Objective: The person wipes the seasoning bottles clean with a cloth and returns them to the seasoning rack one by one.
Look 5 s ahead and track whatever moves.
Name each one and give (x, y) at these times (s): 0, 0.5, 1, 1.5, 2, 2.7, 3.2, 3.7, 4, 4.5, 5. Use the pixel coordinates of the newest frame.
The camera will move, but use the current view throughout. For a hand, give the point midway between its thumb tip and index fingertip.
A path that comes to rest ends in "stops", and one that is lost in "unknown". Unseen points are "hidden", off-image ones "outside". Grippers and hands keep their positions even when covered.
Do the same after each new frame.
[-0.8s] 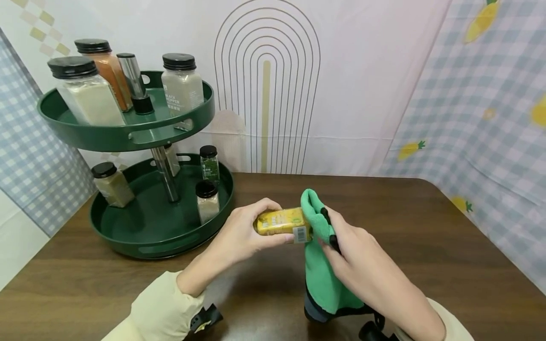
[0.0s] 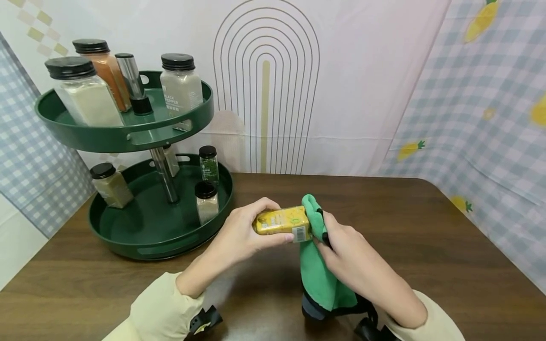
green cloth with black trim: (319, 264) (317, 264) (318, 264) (318, 265) (320, 266) (320, 266) (322, 268) (319, 267) (318, 267) (323, 264) (338, 226)
left hand: (289, 224) (289, 224) (287, 222) (290, 225) (289, 225) (292, 228) (288, 227) (291, 229) (286, 226) (295, 235) (283, 225)
right hand: (314, 227) (314, 228) (313, 227) (314, 226) (314, 227) (314, 226) (315, 234) (312, 228) (313, 233) (318, 222) (338, 211)

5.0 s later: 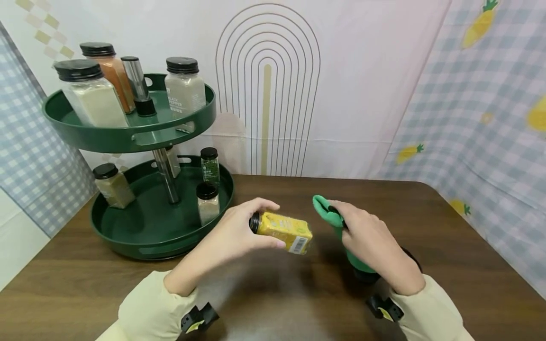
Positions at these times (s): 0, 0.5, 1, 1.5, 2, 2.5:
yellow spice jar with black lid: (283, 230) (267, 229) (253, 220) (206, 205) (174, 202) (172, 203)
green cloth with black trim: (338, 227) (354, 242) (359, 244) (351, 256) stops
large round green turntable tray of the spice rack: (162, 216) (162, 216) (162, 216) (162, 216) (162, 216) (142, 232)
left hand: (284, 225) (274, 220) (264, 210) (219, 190) (187, 188) (182, 189)
right hand: (338, 213) (315, 246) (302, 244) (226, 257) (190, 253) (203, 242)

